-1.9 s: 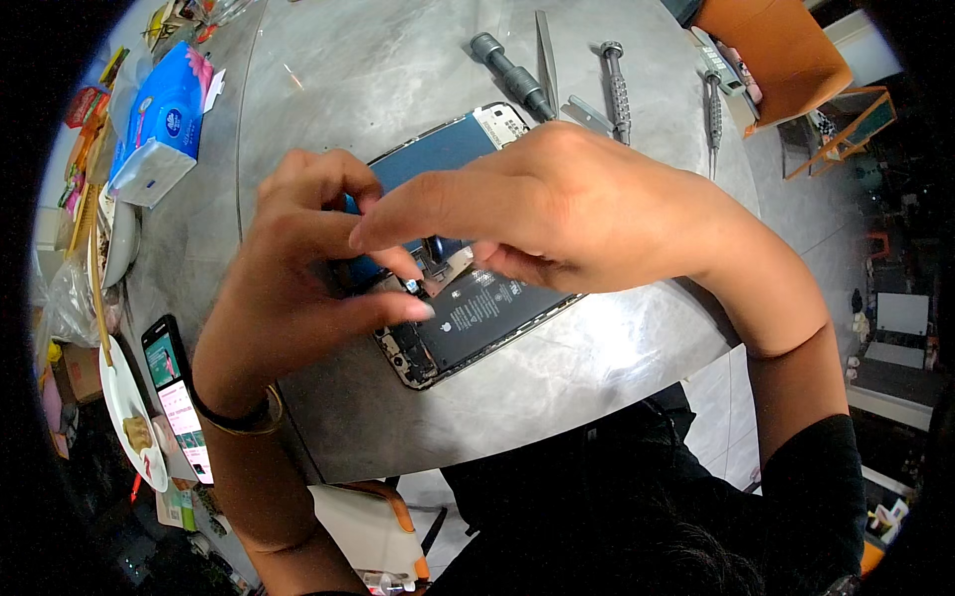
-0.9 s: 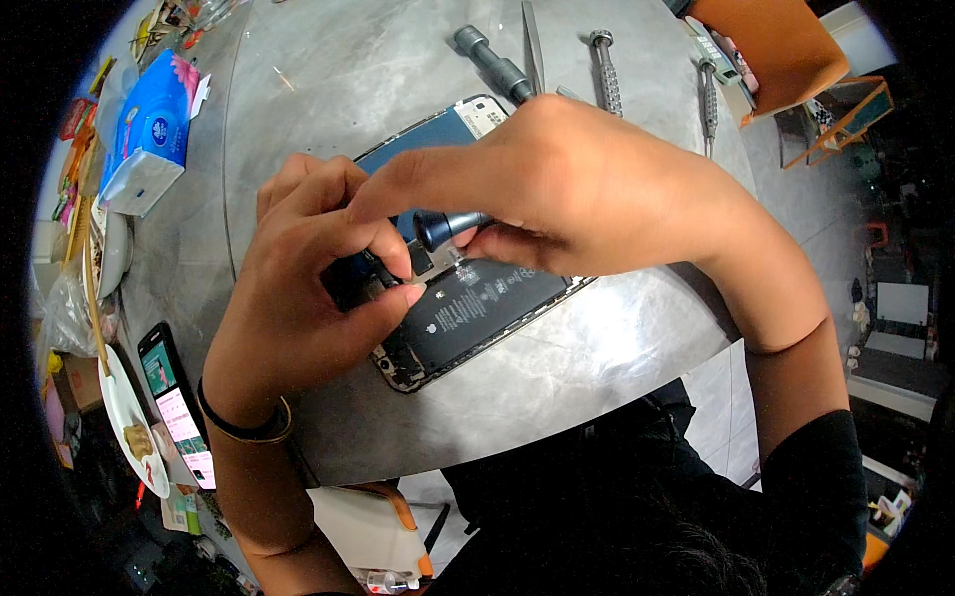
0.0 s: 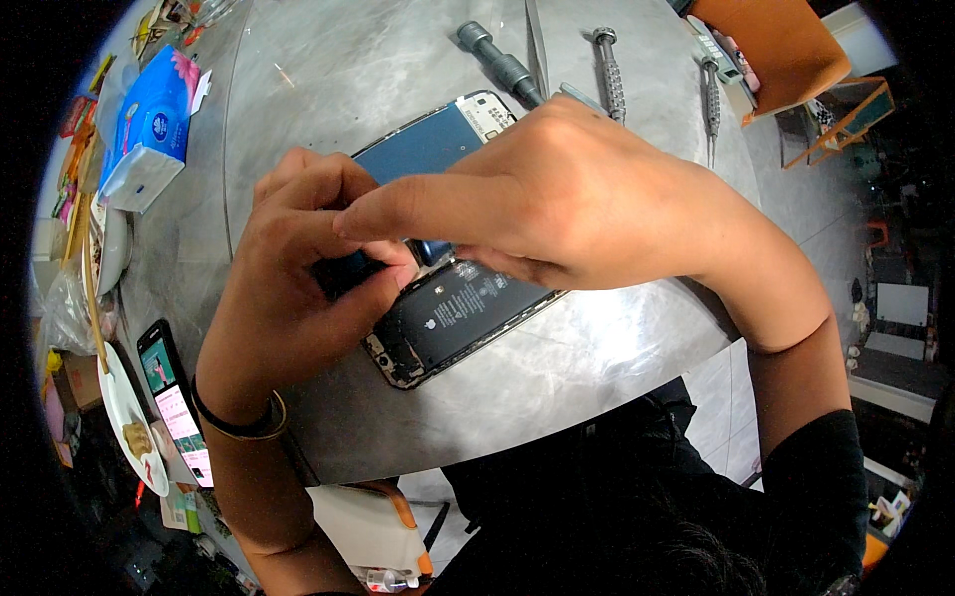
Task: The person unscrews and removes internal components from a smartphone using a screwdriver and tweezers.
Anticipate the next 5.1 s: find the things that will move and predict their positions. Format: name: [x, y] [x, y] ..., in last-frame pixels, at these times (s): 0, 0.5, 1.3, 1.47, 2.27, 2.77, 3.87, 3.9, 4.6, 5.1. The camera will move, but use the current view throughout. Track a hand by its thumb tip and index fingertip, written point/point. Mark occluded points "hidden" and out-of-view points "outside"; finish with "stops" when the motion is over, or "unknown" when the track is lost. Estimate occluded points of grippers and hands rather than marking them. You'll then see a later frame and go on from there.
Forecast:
dark blue precision screwdriver: [434, 250] [435, 251] [502, 33] [508, 20] [499, 39] [566, 35] [525, 54] stops
left hand: [396, 271]/[387, 256] [399, 275]/[389, 263] [290, 160]/[286, 153] [264, 148]/[259, 141] [307, 148]/[296, 149] [285, 128]/[290, 130] [328, 155]/[348, 146] stops
right hand: [476, 239]/[411, 224] [472, 245]/[422, 226] [471, 67]/[450, 24] [467, 46]/[443, 0] [457, 59]/[433, 3] outside [585, 50]/outside [585, 49]/outside [575, 51]/outside [578, 54]/outside

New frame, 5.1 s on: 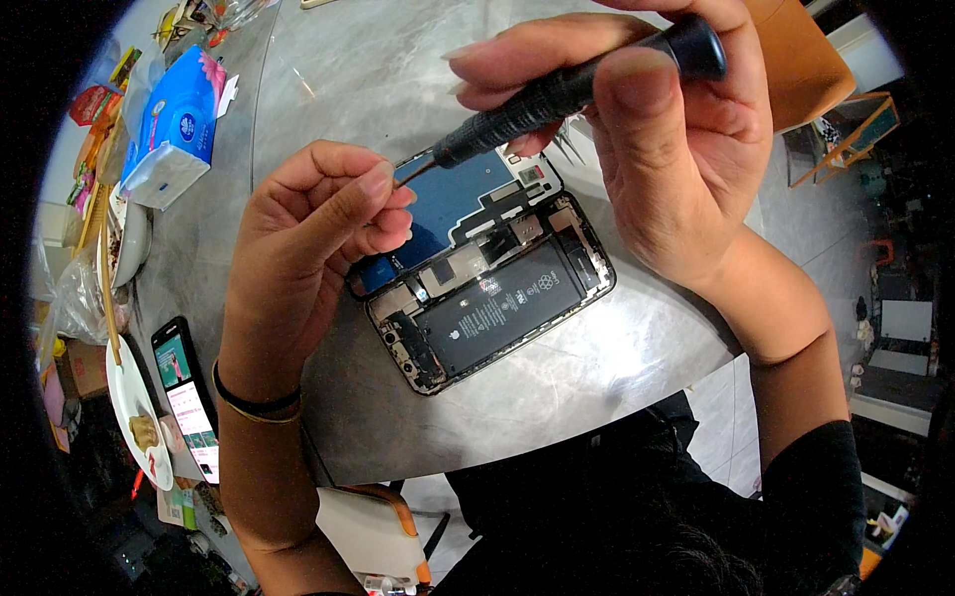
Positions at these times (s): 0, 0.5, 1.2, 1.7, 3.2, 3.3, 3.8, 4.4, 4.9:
dark blue precision screwdriver: [552, 97] [547, 101] [538, 116] [565, 167] [525, 150] [524, 155] [515, 170] [513, 179] [508, 207]
left hand: [364, 173]/[380, 163] [372, 174]/[379, 162] [367, 168]/[376, 164] [365, 171]/[377, 165] [342, 164]/[357, 160] stops
right hand: [603, 97]/outside [585, 96]/outside [554, 134]/[588, 26] [549, 234]/[493, 117] [497, 214]/[458, 112] [493, 224]/[450, 131] [484, 234]/[446, 136] [548, 302]/[582, 228] [484, 262]/[430, 177]

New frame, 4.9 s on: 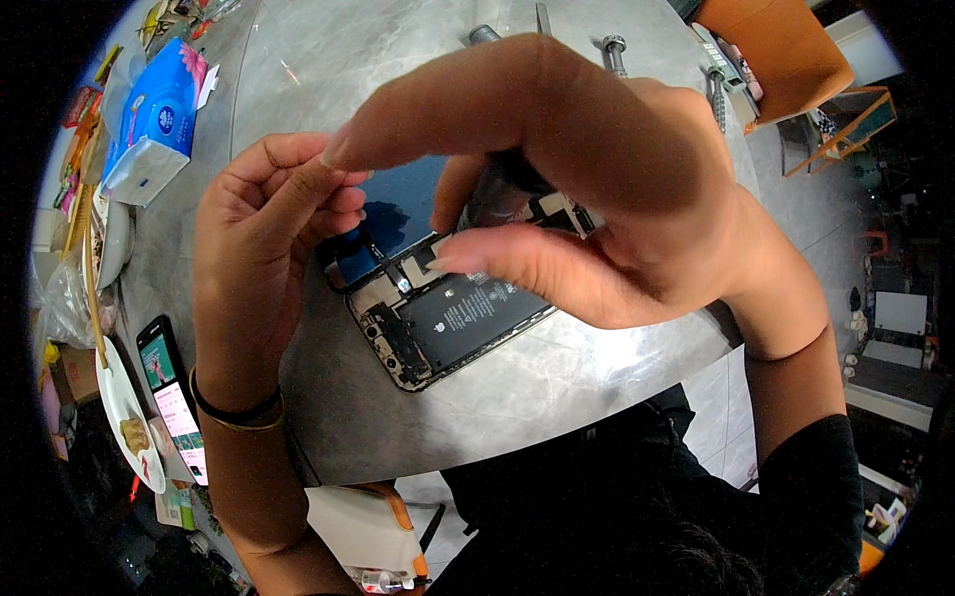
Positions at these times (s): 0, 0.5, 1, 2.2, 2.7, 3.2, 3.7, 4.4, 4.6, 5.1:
dark blue precision screwdriver: [497, 191] [497, 192] [541, 111] [612, 58] [593, 85] [573, 77] stops
left hand: [318, 153]/[333, 139] [327, 154]/[340, 144] [387, 222]/[394, 197] [374, 199]/[379, 217] [361, 195]/[376, 219] [372, 185]/[368, 216] [378, 179]/[376, 205] [382, 175]/[387, 204] stops
right hand: [470, 249]/[407, 155] [449, 258]/[385, 157] [497, 198]/[453, 43] outside [563, 45]/[572, 21] outside [848, 228]/[841, 158] [836, 239]/[832, 177] stops

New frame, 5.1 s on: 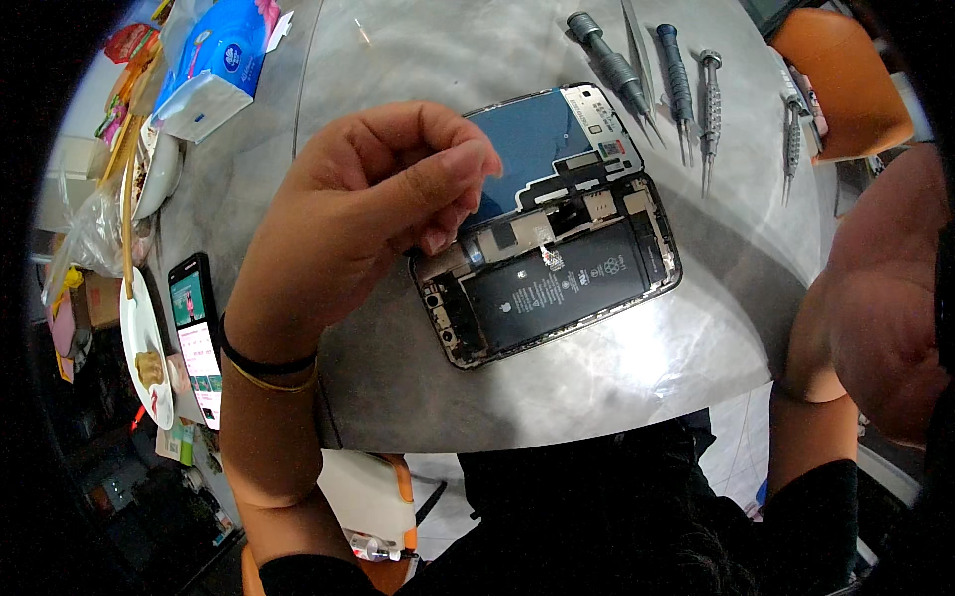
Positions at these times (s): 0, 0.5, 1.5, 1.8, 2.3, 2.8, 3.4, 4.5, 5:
left hand: [478, 144]/[473, 174] [481, 150]/[473, 174] [476, 148]/[476, 174] [481, 149]/[477, 171] [480, 147]/[477, 171] [477, 147]/[475, 172] [454, 130]/[449, 156] [431, 109]/[436, 139] [423, 109]/[435, 140]
right hand: [887, 284]/[891, 224] [880, 270]/[886, 216] [868, 252]/[875, 194] [866, 250]/[873, 191] [861, 240]/[870, 180] [859, 226]/[867, 170] [871, 196]/[878, 136] [702, 66]/[709, 57] [700, 72]/[700, 46]

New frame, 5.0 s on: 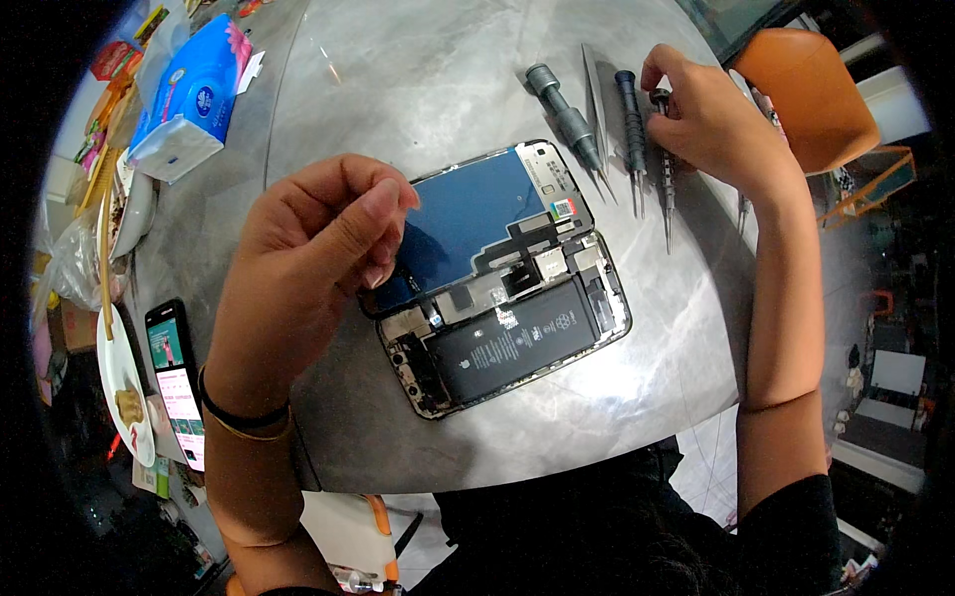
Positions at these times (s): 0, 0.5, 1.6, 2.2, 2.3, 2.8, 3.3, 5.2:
thick gray screwdriver: [569, 122] [569, 122] [517, 205] [669, 112] [649, 129] [675, 204] [678, 216] [661, 200]
left hand: [385, 181]/[396, 207] [388, 178]/[393, 201] [432, 223]/[430, 228] [455, 255]/[440, 258] [454, 265]/[436, 261] [440, 312]/[455, 297] [446, 305]/[462, 303] [438, 253]/[443, 278]
right hand: [658, 115]/[659, 88] [637, 69]/[651, 62] [545, 194]/[535, 146] [732, 125]/[691, 55] [725, 141]/[679, 71] [752, 248]/[712, 144] [792, 250]/[721, 130] [754, 218]/[702, 131]

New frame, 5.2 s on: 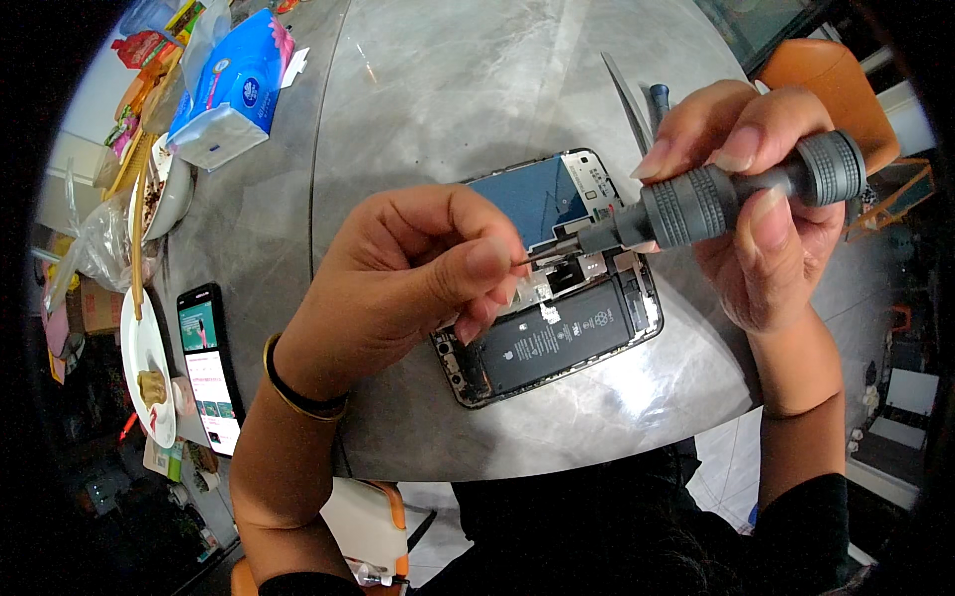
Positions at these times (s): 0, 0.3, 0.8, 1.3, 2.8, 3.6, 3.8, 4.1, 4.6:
thick gray screwdriver: [697, 206] [706, 202] [696, 211] [689, 213] [678, 209] [673, 202] [667, 193] [666, 181] [665, 183]
left hand: [499, 245]/[497, 270] [487, 247]/[512, 266] [487, 253]/[515, 270] [495, 250]/[513, 271] [490, 237]/[507, 261] [507, 229]/[469, 261] [505, 225]/[470, 262] [501, 235]/[494, 261] [497, 236]/[513, 259]
right hand: [773, 223]/[731, 146] [782, 231]/[744, 148] [766, 231]/[729, 152] [750, 250]/[728, 159] [729, 260]/[712, 162] [724, 253]/[700, 153] [723, 240]/[695, 145] [732, 205]/[686, 122] [727, 217]/[686, 127]

